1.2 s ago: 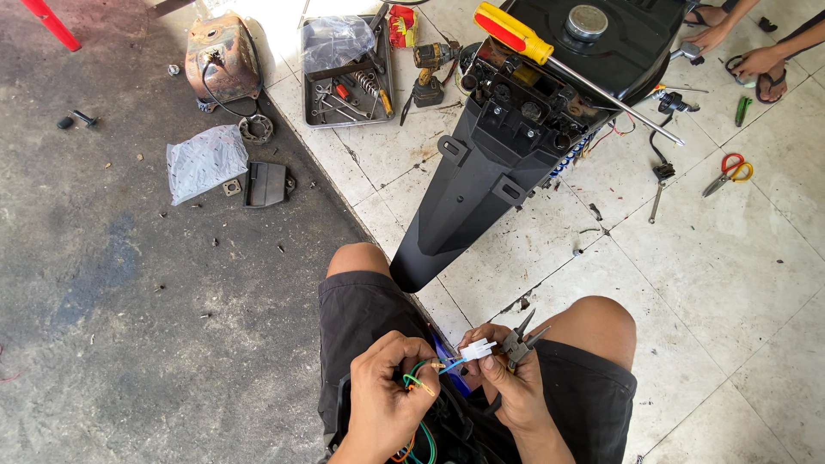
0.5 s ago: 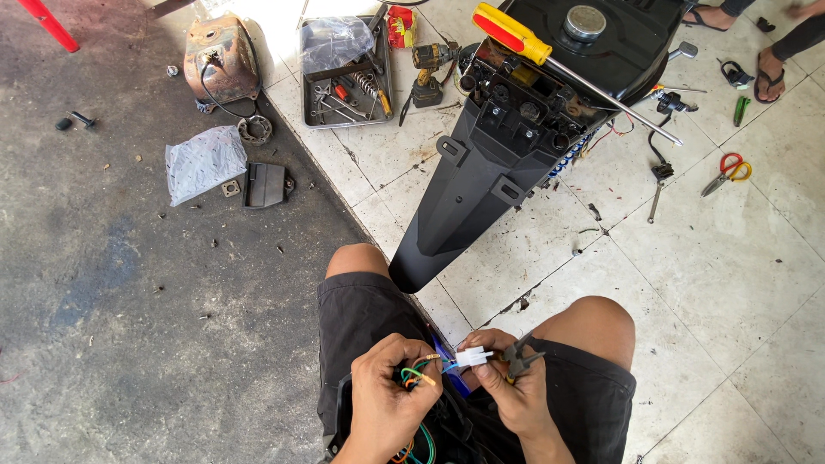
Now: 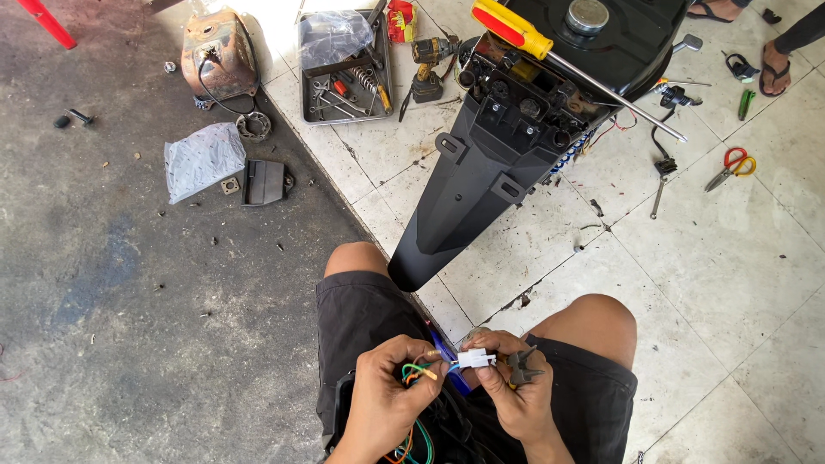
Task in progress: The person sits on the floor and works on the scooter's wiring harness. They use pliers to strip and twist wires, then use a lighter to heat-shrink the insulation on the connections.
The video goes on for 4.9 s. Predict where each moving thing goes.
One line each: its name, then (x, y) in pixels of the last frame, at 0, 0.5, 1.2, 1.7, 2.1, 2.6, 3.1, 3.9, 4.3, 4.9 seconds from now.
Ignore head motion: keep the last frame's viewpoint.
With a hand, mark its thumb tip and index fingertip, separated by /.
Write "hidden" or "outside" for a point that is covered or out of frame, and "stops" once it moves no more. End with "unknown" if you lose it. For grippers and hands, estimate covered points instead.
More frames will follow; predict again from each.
black-handled needle-nose pliers: (516, 370) (501, 391) (499, 399) (524, 359) (526, 361) (524, 362) (524, 361) (521, 362) (518, 368) (526, 359)
left hand: (443, 364)/(439, 366) (435, 354)/(443, 360) (432, 351)/(441, 350) (433, 349)/(430, 346) (418, 342)/(418, 343) (430, 352)/(430, 357) (438, 370)/(434, 381) (445, 368)/(437, 381) (450, 370)/(441, 380) (443, 364)/(446, 369)
right hand: (480, 365)/(479, 346) (467, 376)/(469, 355) (466, 383)/(466, 364) (486, 358)/(481, 340) (490, 363)/(480, 345) (487, 367)/(477, 350) (491, 366)/(480, 351) (485, 365)/(480, 350) (481, 370)/(475, 354) (493, 364)/(476, 344)

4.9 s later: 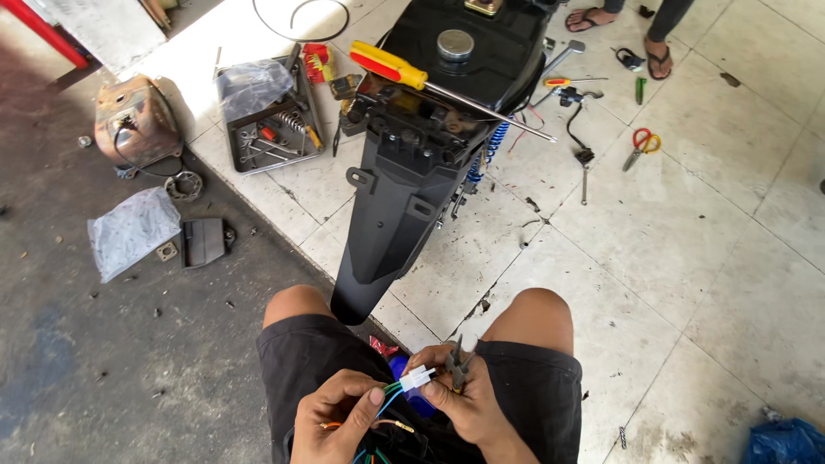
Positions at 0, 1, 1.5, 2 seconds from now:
wiring harness with white connector: (389, 393) (400, 389) (406, 371) (408, 358)
black-handled needle-nose pliers: (458, 369) (501, 190) stops
left hand: (382, 392)/(387, 396) (389, 388)/(393, 392) (395, 370)/(397, 375) (397, 357)/(399, 364)
right hand: (425, 382)/(411, 365) (485, 178)/(489, 165) (493, 178)/(493, 182) (491, 175)/(486, 170)

